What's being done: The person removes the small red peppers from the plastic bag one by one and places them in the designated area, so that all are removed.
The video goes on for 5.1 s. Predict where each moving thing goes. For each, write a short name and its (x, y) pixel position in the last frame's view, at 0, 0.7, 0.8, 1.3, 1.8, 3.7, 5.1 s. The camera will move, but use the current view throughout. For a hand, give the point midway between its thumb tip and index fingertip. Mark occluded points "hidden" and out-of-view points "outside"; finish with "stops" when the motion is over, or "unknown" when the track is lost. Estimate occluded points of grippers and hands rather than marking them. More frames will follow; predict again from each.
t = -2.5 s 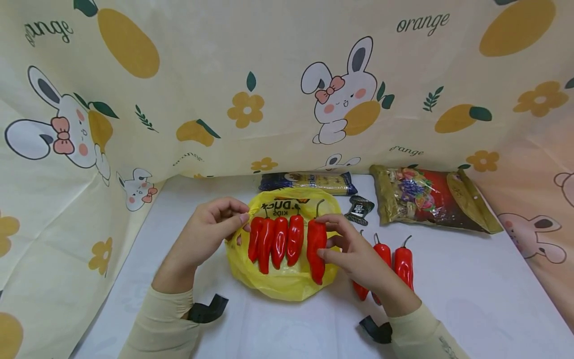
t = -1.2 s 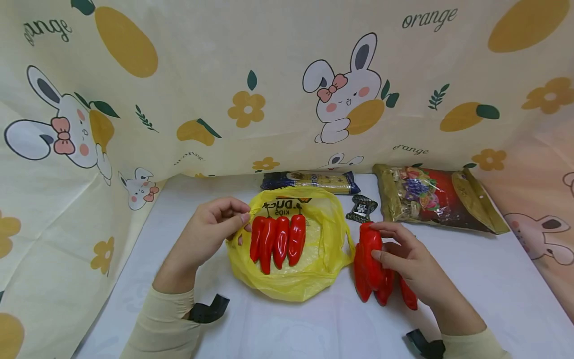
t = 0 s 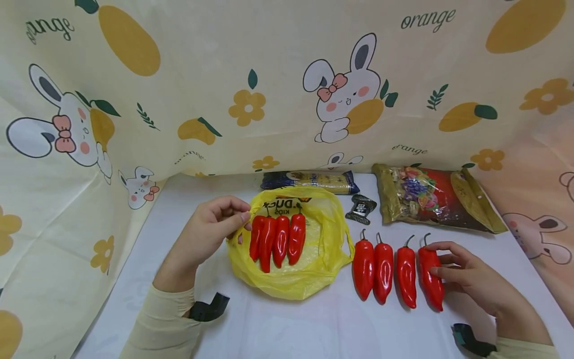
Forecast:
small red pepper: (430, 276) (413, 274) stops
right hand: (431, 257) (416, 255) (414, 255) (418, 251) (419, 252) (351, 217) (294, 227)

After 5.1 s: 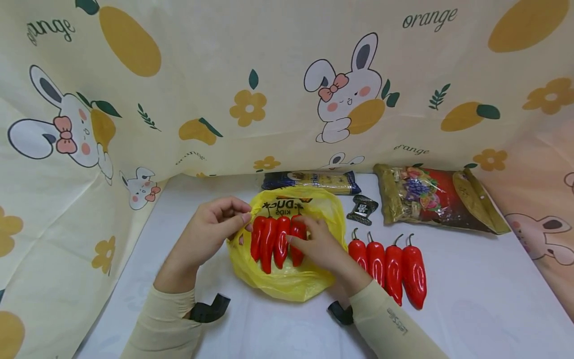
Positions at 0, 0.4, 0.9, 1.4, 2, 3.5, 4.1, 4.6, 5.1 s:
small red pepper: (298, 240) (297, 247) (296, 247) (295, 248) (292, 243) (335, 249) (368, 250) (397, 252) (427, 252)
right hand: (295, 228) (295, 237) (295, 236) (295, 237) (294, 230) (340, 235) (373, 234) (407, 234) (437, 234)

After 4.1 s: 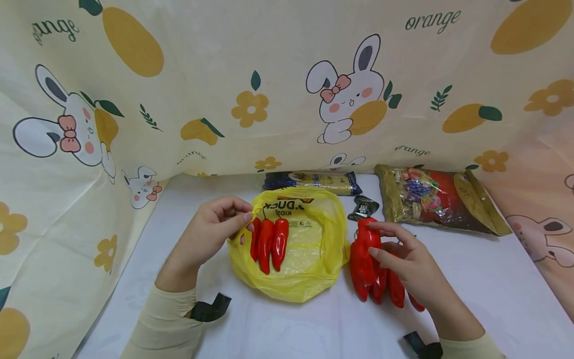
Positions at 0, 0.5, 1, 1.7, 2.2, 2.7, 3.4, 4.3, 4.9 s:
small red pepper: (370, 251) (397, 253) (426, 253) (441, 272) (437, 281) stops
right hand: (374, 234) (408, 235) (438, 236) (444, 253) (440, 262) (441, 257) (459, 239) (403, 237) (350, 234)

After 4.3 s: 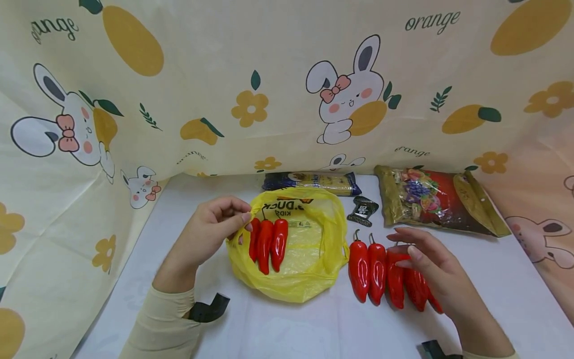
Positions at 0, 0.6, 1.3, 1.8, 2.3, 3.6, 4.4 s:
small red pepper: (280, 243) (280, 243) (280, 243) (280, 243) (278, 246) (287, 246) (296, 246)
right hand: (403, 238) (349, 234) (309, 221) (288, 221) (277, 235) (287, 234) (296, 232)

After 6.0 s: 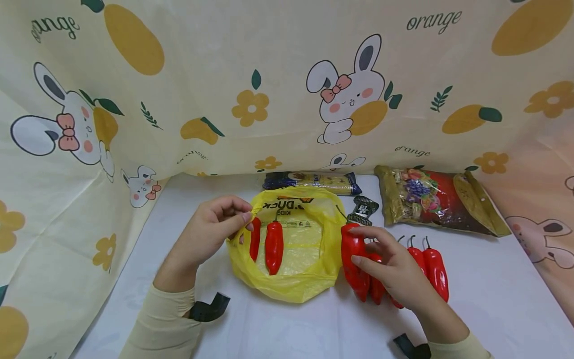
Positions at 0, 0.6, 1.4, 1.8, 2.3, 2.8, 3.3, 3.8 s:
small red pepper: (353, 255) (389, 256) (435, 251) (458, 255) (457, 280) stops
right hand: (357, 242) (393, 240) (444, 234) (465, 238) (457, 257) (457, 261) (461, 258) (472, 248)

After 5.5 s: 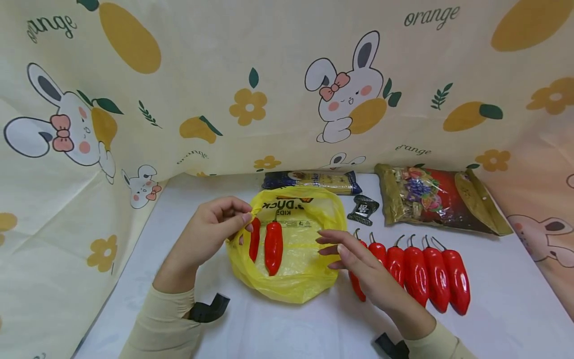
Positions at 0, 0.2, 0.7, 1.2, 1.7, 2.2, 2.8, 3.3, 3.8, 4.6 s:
small red pepper: (274, 247) (274, 247) (274, 247) (273, 249) (276, 251) (282, 251) (279, 245) (286, 249) (303, 250) (339, 254)
right hand: (332, 239) (319, 234) (287, 228) (273, 234) (274, 243) (278, 242) (278, 232) (284, 237) (303, 238) (343, 238)

